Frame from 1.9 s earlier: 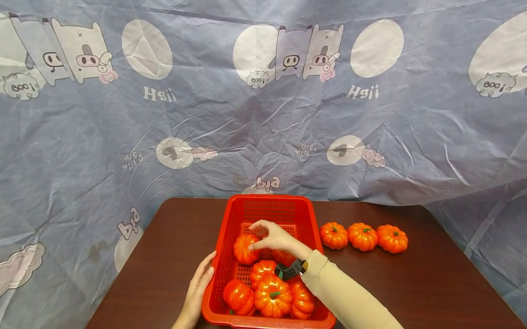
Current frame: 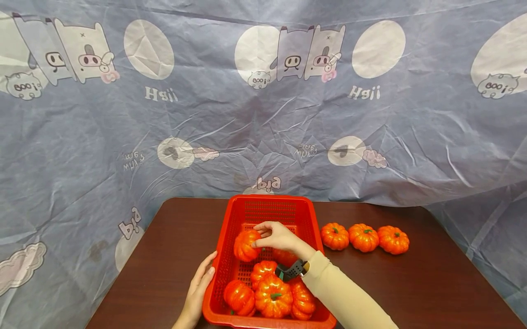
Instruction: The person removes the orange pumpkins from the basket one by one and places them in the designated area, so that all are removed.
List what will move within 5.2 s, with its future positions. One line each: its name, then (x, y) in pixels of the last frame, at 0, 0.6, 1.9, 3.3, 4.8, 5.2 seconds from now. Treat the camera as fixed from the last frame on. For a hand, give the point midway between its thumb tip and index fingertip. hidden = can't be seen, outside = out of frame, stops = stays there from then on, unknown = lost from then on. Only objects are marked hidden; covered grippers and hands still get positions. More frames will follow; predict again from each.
small orange pumpkin: (247, 246) (254, 224) (329, 212) (358, 241) (349, 260) (342, 262)
right hand: (259, 237) (269, 218) (348, 210) (372, 232) (351, 255) (352, 260)

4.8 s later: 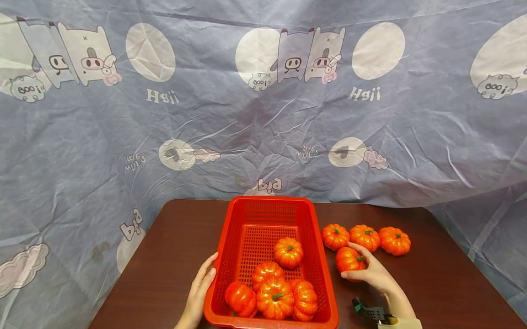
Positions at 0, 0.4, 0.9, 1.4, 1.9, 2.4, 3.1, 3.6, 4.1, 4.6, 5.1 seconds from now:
right hand: (352, 256) (353, 261) (351, 261) (353, 260) (361, 251) (354, 225) (315, 217) (298, 223) (283, 232) (272, 259) (278, 279)

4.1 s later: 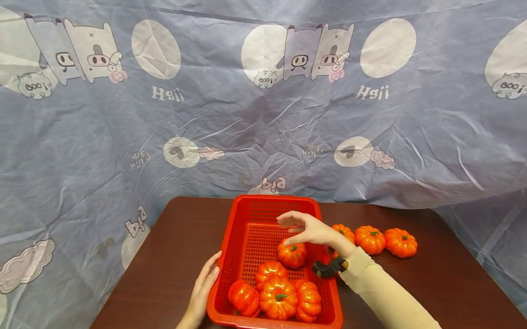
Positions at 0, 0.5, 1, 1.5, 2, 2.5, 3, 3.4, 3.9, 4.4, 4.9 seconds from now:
orange pumpkin with green stem: (279, 299) (279, 299) (279, 299) (279, 298) (279, 297) (277, 281) (283, 253) (296, 236) (325, 219) (358, 222) (374, 236)
right hand: (287, 232) (276, 259) (282, 279) (287, 287) (287, 286) (288, 269) (297, 245) (314, 230) (344, 220) (376, 226) (394, 245)

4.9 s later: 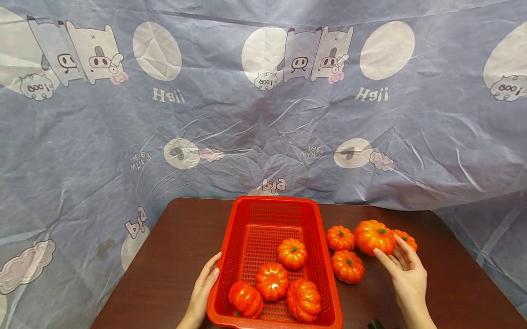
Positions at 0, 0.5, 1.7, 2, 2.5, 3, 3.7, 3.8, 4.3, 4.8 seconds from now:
orange pumpkin with green stem: (374, 238) (383, 254) (383, 269) stops
right hand: (394, 246) (400, 261) (399, 273) (403, 271) (409, 255) (384, 221) (326, 209) (318, 212) (293, 227) (285, 241)

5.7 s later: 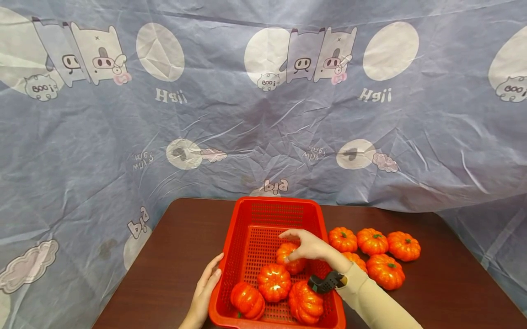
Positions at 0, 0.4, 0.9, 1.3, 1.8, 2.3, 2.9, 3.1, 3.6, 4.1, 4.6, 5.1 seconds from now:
orange pumpkin with green stem: (291, 258) (289, 259) (289, 259) (289, 258) (285, 252) (292, 243) (330, 241) (350, 244) (395, 262) (427, 274) (428, 282) (420, 280)
right hand: (288, 249) (291, 253) (289, 255) (289, 254) (289, 243) (302, 231) (343, 227) (364, 231) (410, 249) (440, 261) (436, 269) (429, 267)

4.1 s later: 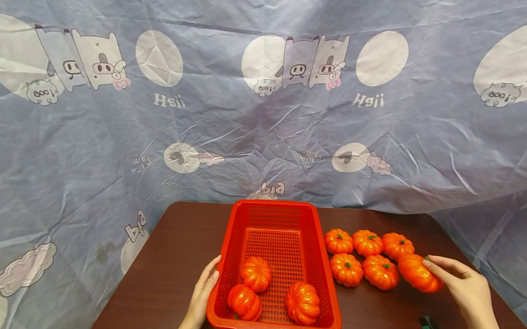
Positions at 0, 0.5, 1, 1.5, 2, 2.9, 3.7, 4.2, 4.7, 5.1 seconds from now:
right hand: (433, 260) (429, 269) (422, 266) (422, 267) (422, 265) (416, 244) (360, 220) (331, 216) (306, 213) (291, 218)

